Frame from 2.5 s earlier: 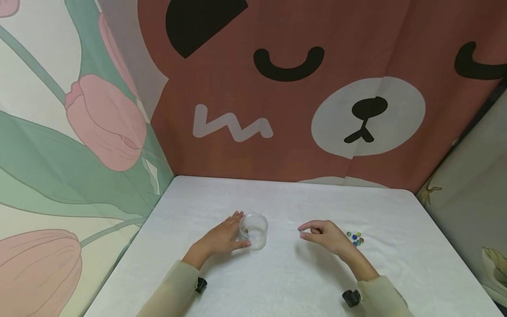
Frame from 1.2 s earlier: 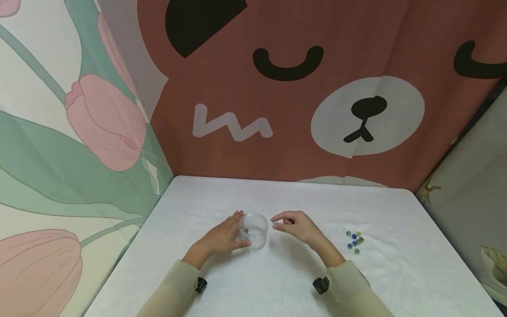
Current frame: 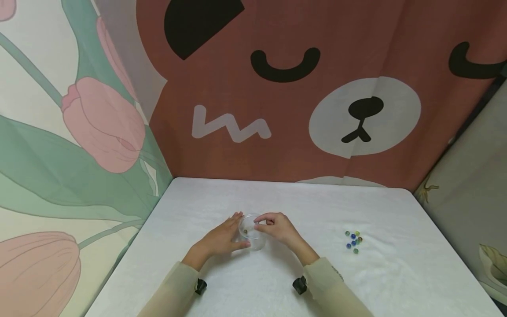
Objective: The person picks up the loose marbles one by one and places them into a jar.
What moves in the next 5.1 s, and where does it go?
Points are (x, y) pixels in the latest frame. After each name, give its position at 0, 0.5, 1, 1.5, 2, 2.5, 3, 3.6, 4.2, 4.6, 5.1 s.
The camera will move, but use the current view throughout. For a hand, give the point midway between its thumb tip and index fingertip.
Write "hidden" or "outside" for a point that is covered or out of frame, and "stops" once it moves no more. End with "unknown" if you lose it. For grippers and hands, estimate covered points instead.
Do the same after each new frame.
right hand: (256, 226) (256, 223) (263, 222) (276, 224) (288, 226) (300, 226) (313, 228) (331, 230) (346, 231) (354, 231) (359, 233)

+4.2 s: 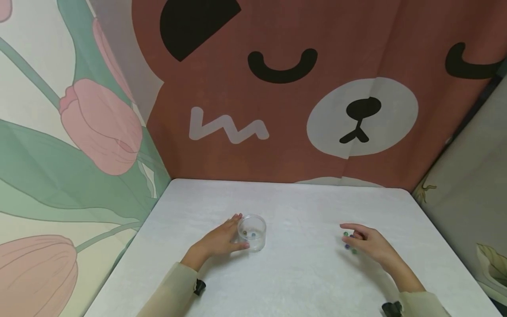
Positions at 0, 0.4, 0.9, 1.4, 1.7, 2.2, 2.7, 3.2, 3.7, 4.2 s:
right hand: (344, 231) (353, 232) (358, 233) (360, 237) (361, 238) (360, 237) (360, 237) (356, 236) stops

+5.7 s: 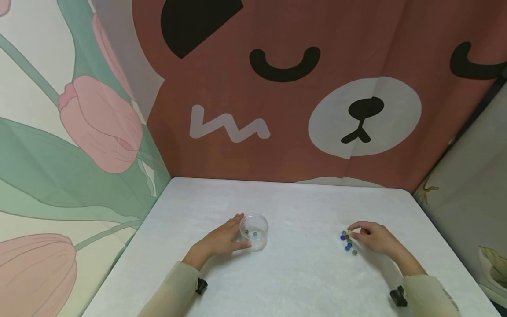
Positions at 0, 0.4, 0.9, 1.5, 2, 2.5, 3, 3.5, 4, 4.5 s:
yellow glass marble: (349, 232) (346, 232) (340, 232) (328, 235) (313, 234) (301, 232) (287, 228) (278, 227) (270, 225) (263, 224)
right hand: (352, 234) (349, 234) (342, 234) (330, 236) (315, 236) (302, 232) (288, 231) (279, 229) (271, 227) (264, 226)

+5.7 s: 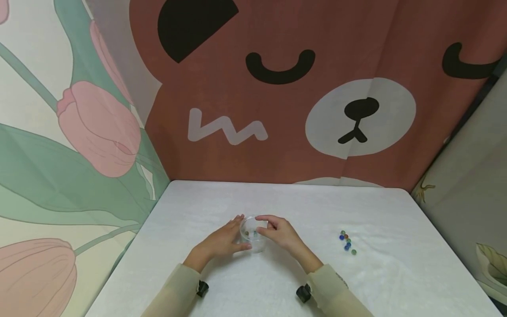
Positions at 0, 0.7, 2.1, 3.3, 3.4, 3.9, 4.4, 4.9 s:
right hand: (258, 225) (271, 225) (330, 237) (355, 250) (355, 250) (356, 253) stops

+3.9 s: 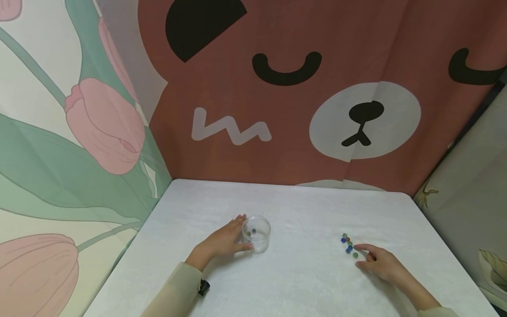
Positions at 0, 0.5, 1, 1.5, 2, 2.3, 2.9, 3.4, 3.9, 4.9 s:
green glass marble: (356, 254) (356, 254) (356, 257) (353, 255) (347, 251) (342, 250) (328, 244) (314, 239) (303, 237) (282, 233)
right hand: (358, 256) (357, 258) (358, 259) (356, 257) (349, 253) (343, 252) (329, 245) (316, 240) (304, 238) (283, 235)

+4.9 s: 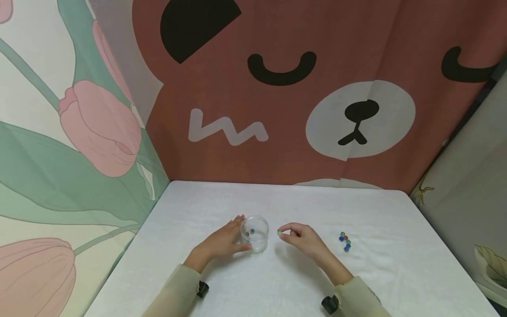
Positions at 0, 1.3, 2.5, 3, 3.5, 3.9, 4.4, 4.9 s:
green glass marble: (280, 232) (258, 226) (248, 235) stops
right hand: (281, 234) (259, 227) (263, 224) (276, 226) (289, 229) (302, 232) (320, 235) (335, 236)

